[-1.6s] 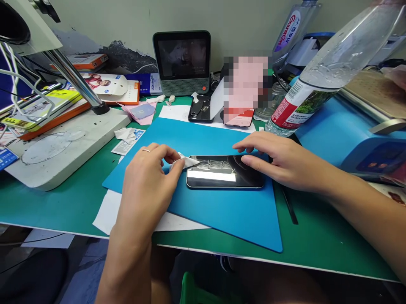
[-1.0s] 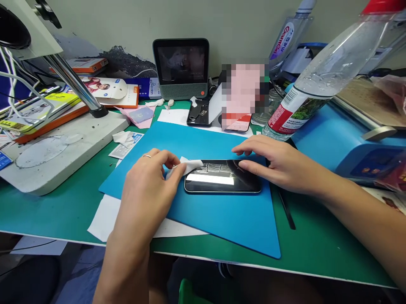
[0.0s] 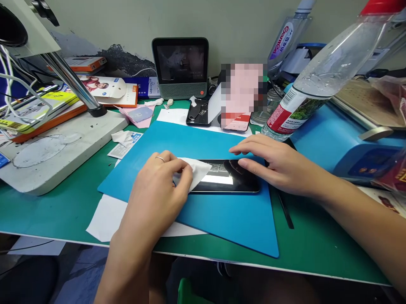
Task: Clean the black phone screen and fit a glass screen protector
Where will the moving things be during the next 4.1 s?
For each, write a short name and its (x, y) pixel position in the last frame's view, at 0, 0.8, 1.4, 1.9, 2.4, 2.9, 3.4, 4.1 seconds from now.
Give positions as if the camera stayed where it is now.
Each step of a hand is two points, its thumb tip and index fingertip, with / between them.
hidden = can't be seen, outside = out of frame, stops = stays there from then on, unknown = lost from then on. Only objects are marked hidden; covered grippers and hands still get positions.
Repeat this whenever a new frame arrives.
white cleaning wipe: (196, 171) (214, 175) (236, 176) (252, 175) (257, 175) (253, 173) (246, 168) (235, 183)
left hand: (190, 166)/(191, 178) (204, 189)/(192, 151) (209, 195)/(194, 153) (212, 196)/(197, 152) stops
right hand: (241, 163)/(229, 155) (230, 214)/(208, 175) (260, 184)/(227, 173) (274, 190)/(232, 171) (292, 184)/(231, 158) (294, 180)/(231, 154) (289, 176)/(227, 146) (325, 212)/(215, 160)

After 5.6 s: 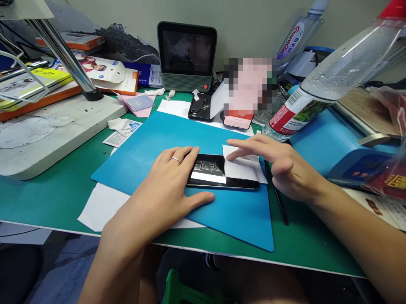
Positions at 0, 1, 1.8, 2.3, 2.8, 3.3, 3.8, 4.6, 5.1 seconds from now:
white cleaning wipe: (243, 166) (211, 161) (229, 173) (215, 168) (223, 181) (216, 166) (235, 169) (189, 151) (178, 153)
right hand: (287, 164)/(226, 143) (235, 221)/(202, 167) (232, 207)/(220, 173) (222, 208)/(207, 167) (221, 210)/(209, 177) (229, 204)/(205, 164) (253, 138)/(239, 136) (245, 147)/(233, 143) (201, 148)/(193, 156)

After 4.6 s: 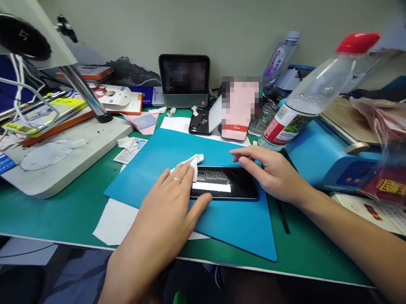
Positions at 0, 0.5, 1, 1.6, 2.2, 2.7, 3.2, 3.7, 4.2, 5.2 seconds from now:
white cleaning wipe: (190, 165) (180, 168) (175, 162) (178, 163) (178, 165) (179, 166) (178, 166) (178, 165) (177, 166) (177, 160)
glass screen protector: (222, 182) (222, 182) (222, 182) (222, 182) (222, 182) (222, 182) (222, 182) (211, 183) stops
left hand: (210, 198)/(198, 167) (190, 208)/(187, 178) (191, 196)/(187, 180) (192, 191)/(188, 171) (194, 193)/(189, 171) (194, 193)/(190, 172) (192, 194)/(187, 172) (193, 194)/(188, 173) (193, 195)/(187, 173) (199, 196)/(189, 168)
right hand: (240, 160)/(230, 156) (200, 163)/(194, 170) (194, 164)/(187, 168) (194, 164)/(188, 169) (196, 164)/(188, 170) (196, 163)/(189, 170) (195, 163)/(188, 170) (185, 162)/(186, 170) (186, 159)/(186, 170) (186, 155)/(188, 167)

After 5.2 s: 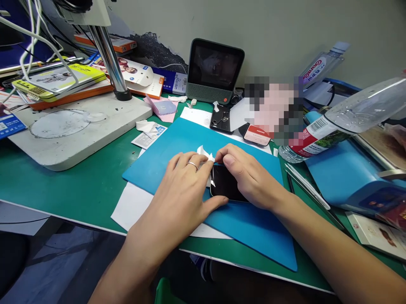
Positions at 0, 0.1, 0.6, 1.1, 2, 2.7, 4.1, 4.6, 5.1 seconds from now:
white cleaning wipe: (204, 155) (205, 155) (203, 153) (205, 166) (217, 168) (275, 197) (224, 196) (245, 183) (280, 198)
glass screen protector: (228, 183) (229, 184) (233, 177) (241, 147) (237, 155) (242, 158) stops
left hand: (224, 196)/(216, 166) (224, 196)/(216, 165) (231, 194)/(218, 168) (195, 170)/(208, 167) (201, 174)/(218, 175) (300, 227)/(277, 190) (231, 226)/(235, 186) (269, 207)/(241, 173) (318, 234)/(280, 186)
right hand: (224, 153)/(218, 165) (227, 151)/(219, 163) (230, 203)/(217, 159) (239, 154)/(216, 143) (244, 160)/(232, 140) (339, 170)/(267, 168) (308, 172)/(265, 175) unknown

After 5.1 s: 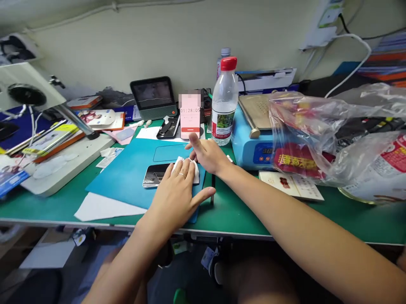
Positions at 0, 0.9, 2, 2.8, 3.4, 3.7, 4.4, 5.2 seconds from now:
white cleaning wipe: (188, 170) (151, 176) (151, 170) (174, 169) (185, 181) (166, 184) (161, 176) (189, 177)
left hand: (213, 187)/(195, 162) (180, 195)/(151, 167) (159, 183)/(158, 165) (195, 197)/(187, 163) (200, 201)/(198, 177) (169, 198)/(177, 181) (178, 205)/(170, 171) (207, 222)/(197, 173)
right hand: (191, 131)/(186, 156) (183, 137)/(180, 157) (184, 136)/(178, 152) (182, 136)/(193, 162) (183, 137)/(192, 162) (182, 138)/(189, 163) (181, 138)/(193, 161) (180, 144)/(195, 161)

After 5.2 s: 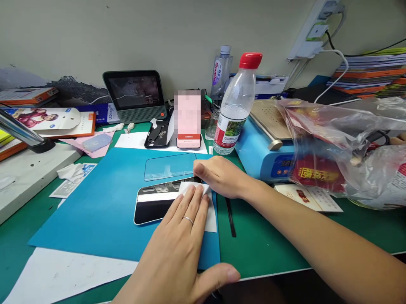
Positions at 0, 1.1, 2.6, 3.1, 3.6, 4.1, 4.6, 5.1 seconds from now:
white cleaning wipe: (200, 203) (188, 195) (166, 198) (171, 209) (119, 242) (74, 217) (76, 210) (77, 202)
glass screen protector: (170, 167) (170, 167) (170, 167) (170, 167) (170, 167) (167, 165) (169, 161) (170, 192)
left hand: (238, 272)/(210, 197) (236, 241)/(201, 185) (208, 239)/(181, 192) (194, 254)/(189, 206) (122, 221)/(139, 231) (96, 194)/(105, 201) (113, 193)/(128, 171) (155, 213)/(149, 172)
right hand: (192, 165)/(205, 180) (198, 162)/(199, 184) (184, 161)/(194, 181) (180, 166)/(193, 179) (182, 165)/(188, 168) (164, 173)/(157, 149) (169, 173)/(160, 149) (180, 198)/(165, 174)

